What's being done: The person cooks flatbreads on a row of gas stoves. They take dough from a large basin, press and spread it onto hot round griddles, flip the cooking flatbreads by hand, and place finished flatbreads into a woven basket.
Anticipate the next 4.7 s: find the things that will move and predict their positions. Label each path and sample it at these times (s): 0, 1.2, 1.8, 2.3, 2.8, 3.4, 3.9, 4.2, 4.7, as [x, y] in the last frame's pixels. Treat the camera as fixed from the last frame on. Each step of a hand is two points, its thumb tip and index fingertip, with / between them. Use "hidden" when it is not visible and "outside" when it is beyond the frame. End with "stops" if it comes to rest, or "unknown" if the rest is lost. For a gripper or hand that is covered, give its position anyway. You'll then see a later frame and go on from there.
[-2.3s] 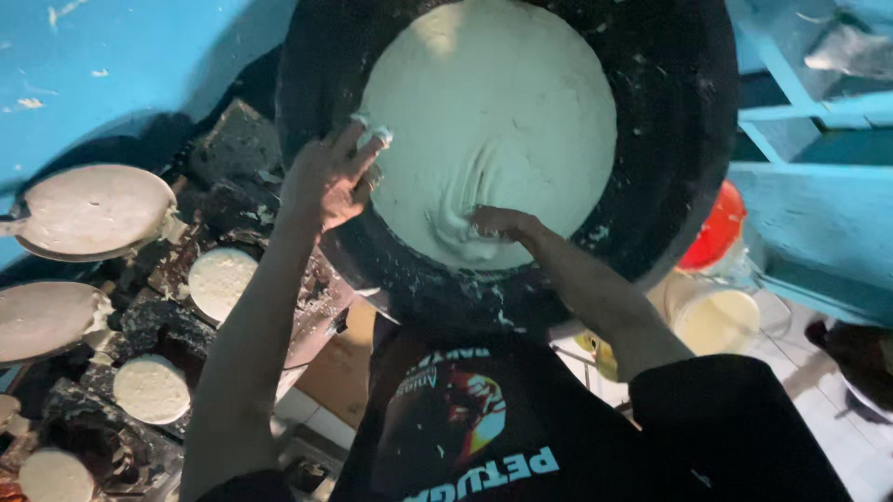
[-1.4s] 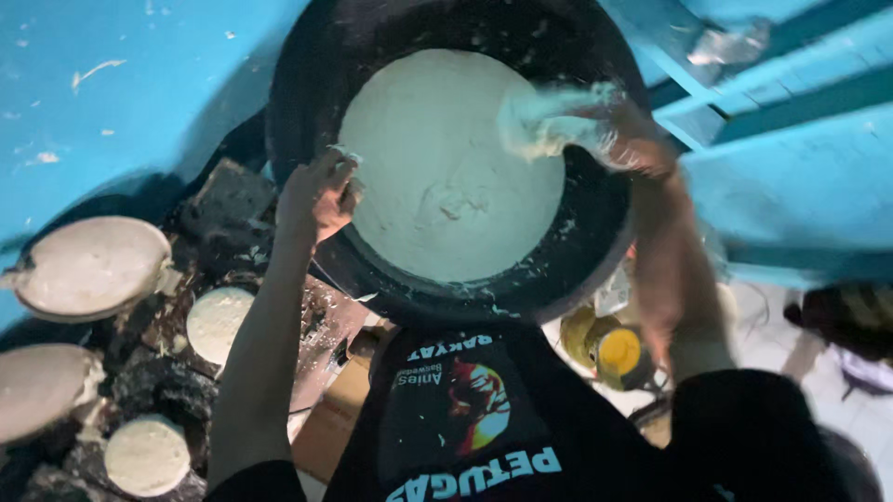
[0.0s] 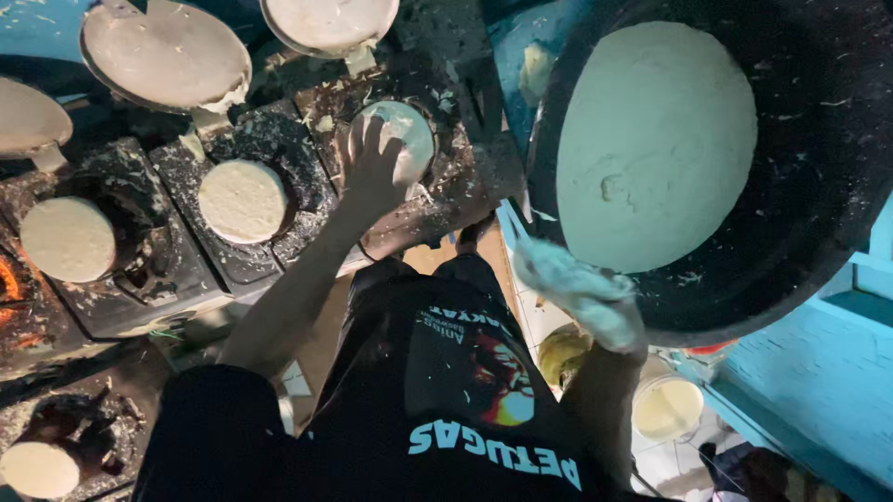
lump of white dough: [561, 276] [492, 207] [387, 132] [422, 119] [415, 126] [406, 114] [482, 103] [427, 151] [247, 175]
thin round flatbread: [392, 141] [278, 109] [242, 191] [250, 194] [245, 196] [245, 194] [246, 193] [214, 176] [59, 231]
left hand: [401, 171]/[397, 140] [255, 129]/[251, 108] [272, 232]/[257, 213] [299, 236]/[268, 210] [290, 231]/[265, 211] [278, 239]/[260, 211] [279, 229]/[264, 207] [209, 212]/[188, 182] [90, 256]/[80, 234]
right hand: [630, 274]/[601, 243] [525, 176]/[478, 166] [355, 145]/[356, 126] [406, 144]/[414, 134] [393, 143]/[397, 139] [412, 106]/[404, 111] [495, 87]/[481, 90] [421, 124]/[401, 125] [232, 212]/[228, 195]

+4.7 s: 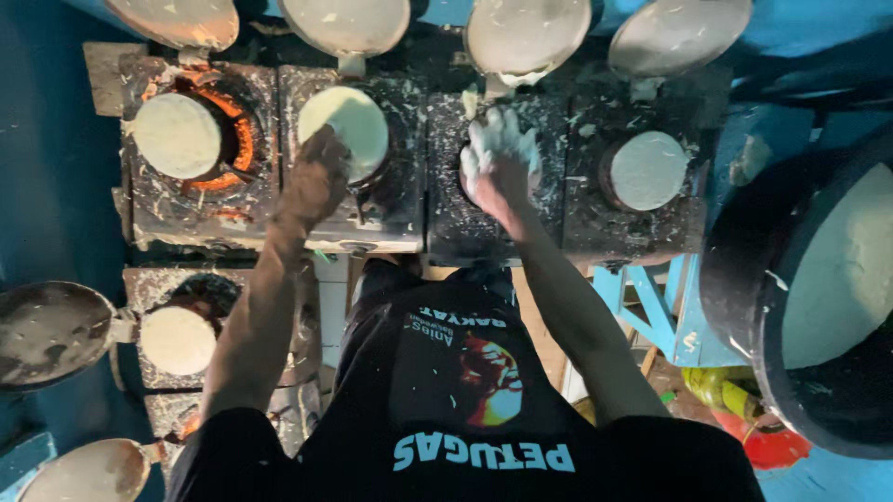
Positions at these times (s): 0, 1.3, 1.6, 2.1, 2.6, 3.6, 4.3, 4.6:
lump of white dough: [500, 148] [523, 157] [536, 160] [581, 140] [556, 157] [371, 86] [349, 141] [352, 129]
thin round flatbread: [343, 131] [348, 137] [346, 139] [345, 137] [284, 95] [171, 340] [167, 342] [147, 337]
left hand: [345, 163]/[351, 141] [339, 181]/[345, 156] [331, 182]/[339, 157] [330, 182]/[338, 157] [256, 130]/[252, 116] [220, 369]/[200, 348] [192, 351]/[161, 337] [192, 258]/[171, 235]
right hand: [468, 174]/[468, 158] [490, 185]/[512, 156] [495, 176]/[523, 146] [605, 125]/[590, 120] [579, 107]/[545, 111] [353, 132]/[361, 119] [337, 153]/[342, 126] [341, 158]/[345, 126]

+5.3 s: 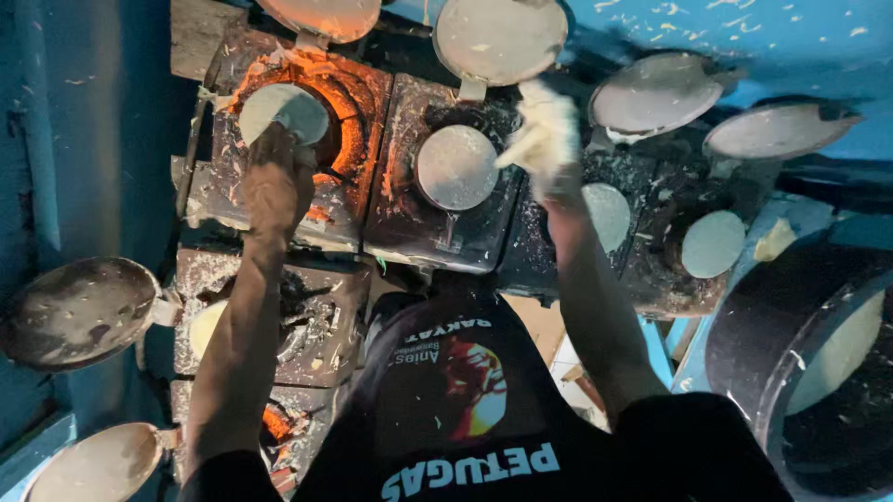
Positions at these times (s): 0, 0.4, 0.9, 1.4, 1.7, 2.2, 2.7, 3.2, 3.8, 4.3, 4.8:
lump of white dough: [544, 134] [502, 109] [269, 95] [281, 103] [269, 128] [274, 134] [264, 125] [270, 176] [335, 225] [219, 315] [231, 268]
thin round flatbread: [283, 116] [143, 169] [215, 333] [221, 331] [229, 326] [236, 323] [232, 324] [230, 322] [196, 334] [181, 475] [219, 459]
left hand: [302, 148]/[290, 129] [143, 207]/[136, 198] [248, 347]/[232, 337] [262, 345]/[245, 331] [270, 346]/[254, 329] [279, 348]/[261, 330] [275, 352]/[260, 335] [290, 357]/[257, 338] [202, 363]/[197, 348] [220, 474]/[197, 469] [276, 464]/[247, 455]
right hand: [554, 122]/[525, 100] [515, 79]/[486, 77] [249, 129]/[236, 91] [276, 147]/[254, 108] [257, 168]/[234, 131] [265, 175]/[251, 141] [265, 160]/[259, 127] [245, 183]/[245, 171] [318, 195]/[291, 197] [223, 332]/[200, 331] [259, 307]/[247, 284]

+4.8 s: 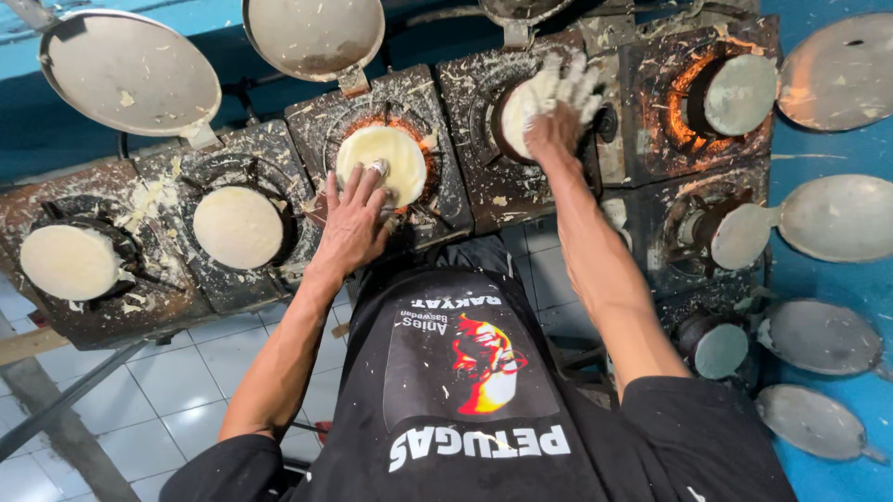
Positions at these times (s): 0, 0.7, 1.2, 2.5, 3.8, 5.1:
lump of white dough: [558, 95] [521, 127] [493, 127] [435, 177] [365, 171] [487, 228]
thin round flatbread: [381, 165] [380, 161] [375, 160] [210, 191] [233, 215] [236, 228]
left hand: [388, 224]/[386, 190] [407, 193]/[385, 174] [403, 187]/[390, 175] [222, 238]/[208, 219] [294, 231]/[255, 223] [351, 204]/[333, 163]
right hand: [523, 133]/[530, 112] [499, 137]/[504, 103] [479, 139]/[471, 94] [425, 175]/[415, 173] [355, 172]/[349, 141] [503, 190]/[475, 192]

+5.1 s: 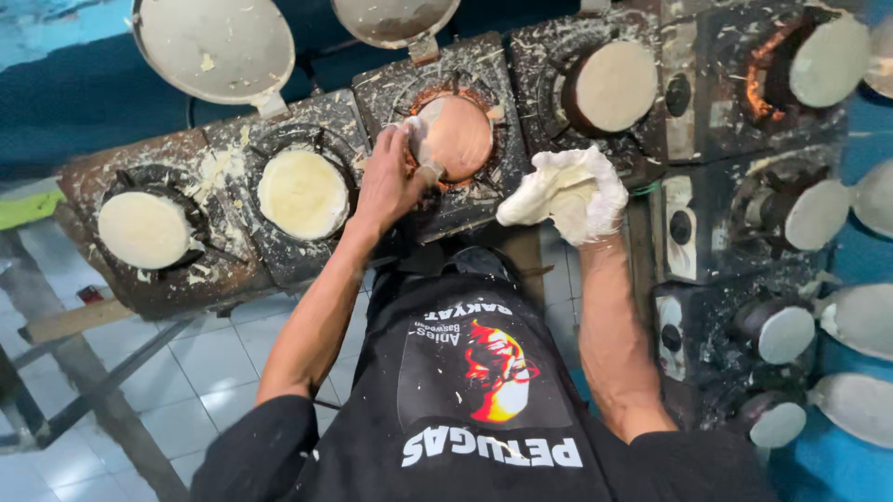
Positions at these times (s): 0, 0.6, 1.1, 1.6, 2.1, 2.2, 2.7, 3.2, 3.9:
lump of white dough: [567, 192] [549, 294] [554, 283] [451, 109] [470, 115] [443, 130] [426, 123] [529, 196] [432, 246]
thin round flatbread: [303, 194] [303, 194] [303, 194] [303, 194] [303, 194] [303, 194] [303, 194] [304, 192] [141, 183]
left hand: [419, 170]/[404, 128] [473, 152]/[484, 114] [461, 197]/[472, 159] [364, 309]/[364, 283] [298, 313]/[298, 292] [295, 304]/[292, 284] [305, 280]/[301, 257] [307, 237]/[313, 214] [100, 208]/[111, 188]
right hand: [587, 152]/[555, 155] [569, 279]/[539, 259] [594, 265]/[552, 253] [429, 143]/[423, 98] [457, 139]/[464, 96] [431, 149]/[432, 102] [405, 119]/[418, 87] [540, 159]/[508, 166] [450, 208]/[417, 204]

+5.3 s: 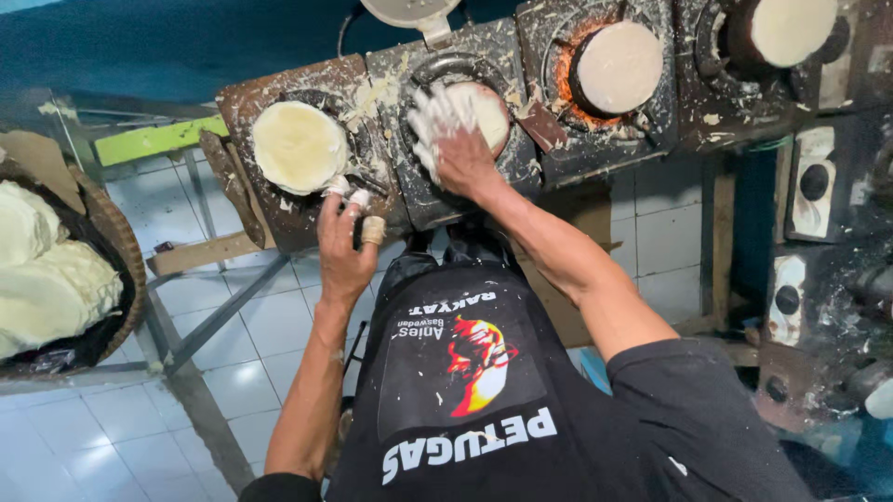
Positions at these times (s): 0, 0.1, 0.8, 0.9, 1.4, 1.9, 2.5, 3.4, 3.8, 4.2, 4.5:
lump of white dough: [444, 123] [471, 122] [461, 110] [428, 121] [593, 153] [696, 428] outside outside outside outside outside
left hand: [375, 220]/[356, 194] [394, 225]/[382, 200] [408, 241]/[403, 219] [413, 237]/[408, 215] [436, 259]/[434, 239] [594, 353]/[610, 341] outside outside stops
right hand: [440, 132]/[437, 109] [462, 137]/[461, 129] [433, 131]/[431, 94] [413, 140]/[409, 106] [591, 146]/[569, 135] [717, 425]/[698, 398] outside outside [749, 497]/[749, 494] outside outside/[753, 501]

